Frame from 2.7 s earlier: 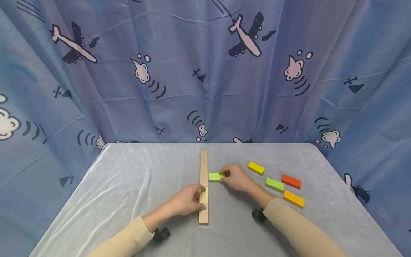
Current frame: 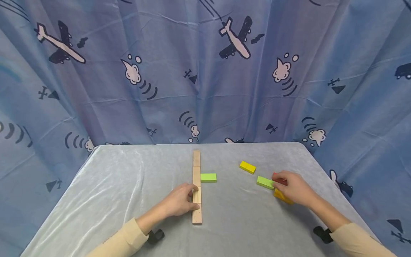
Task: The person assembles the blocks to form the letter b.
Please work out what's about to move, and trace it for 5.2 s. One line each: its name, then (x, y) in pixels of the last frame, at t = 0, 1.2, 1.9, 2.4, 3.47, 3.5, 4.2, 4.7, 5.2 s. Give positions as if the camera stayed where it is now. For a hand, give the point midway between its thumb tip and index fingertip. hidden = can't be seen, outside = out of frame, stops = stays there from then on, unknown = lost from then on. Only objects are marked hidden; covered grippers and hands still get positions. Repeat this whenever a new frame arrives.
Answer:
light green block: (266, 183) (257, 181) (238, 177) (229, 178) (225, 182) stops
right hand: (277, 182) (267, 182) (248, 178) (238, 179) (236, 184) (237, 184) (259, 192) (280, 193) (289, 195)

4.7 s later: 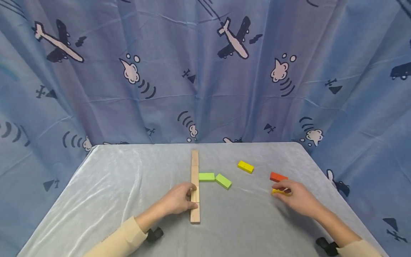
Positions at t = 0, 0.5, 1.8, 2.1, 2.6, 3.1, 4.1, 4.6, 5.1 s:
orange block: (281, 193) (281, 195) (262, 195) (252, 196) (240, 197) (233, 197) stops
right hand: (278, 192) (287, 194) (265, 196) (255, 197) (244, 197) (238, 197) (245, 194) (247, 181) (249, 163)

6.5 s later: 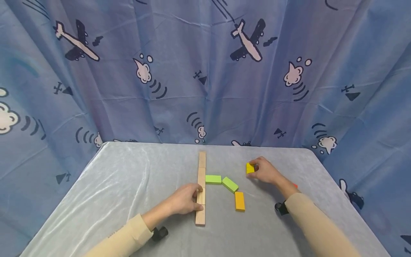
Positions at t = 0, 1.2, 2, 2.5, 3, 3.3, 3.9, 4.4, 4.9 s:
yellow block: (250, 168) (255, 188) (251, 198) (243, 209) (242, 221) (240, 222) (235, 219) stops
right hand: (254, 169) (258, 188) (255, 199) (247, 210) (245, 222) (246, 225) (242, 221) (250, 209) (266, 195)

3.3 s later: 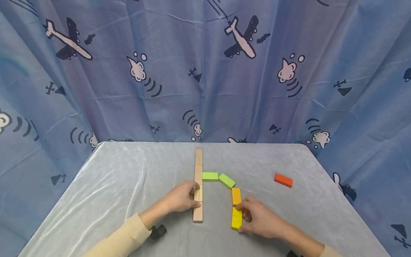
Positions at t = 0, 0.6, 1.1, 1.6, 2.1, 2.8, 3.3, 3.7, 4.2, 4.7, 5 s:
red block: (283, 180) (283, 180) (283, 180) (283, 180) (283, 180) (283, 180) (283, 180) (281, 180) (270, 181) (256, 182) (247, 185)
right hand: (242, 220) (239, 217) (246, 204) (262, 190) (272, 177) (288, 177) (290, 178) (287, 179) (275, 180) (261, 182) (252, 185)

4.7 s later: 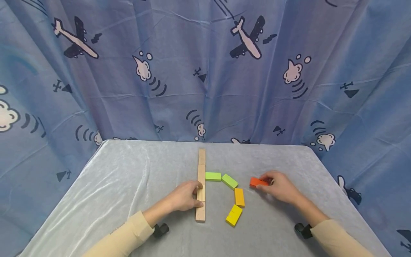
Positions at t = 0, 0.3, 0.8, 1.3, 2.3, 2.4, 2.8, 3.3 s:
red block: (259, 183) (251, 186) (235, 193) (223, 204) (214, 216) stops
right hand: (264, 183) (255, 187) (240, 194) (227, 205) (220, 217) (220, 218) (223, 213) (236, 217)

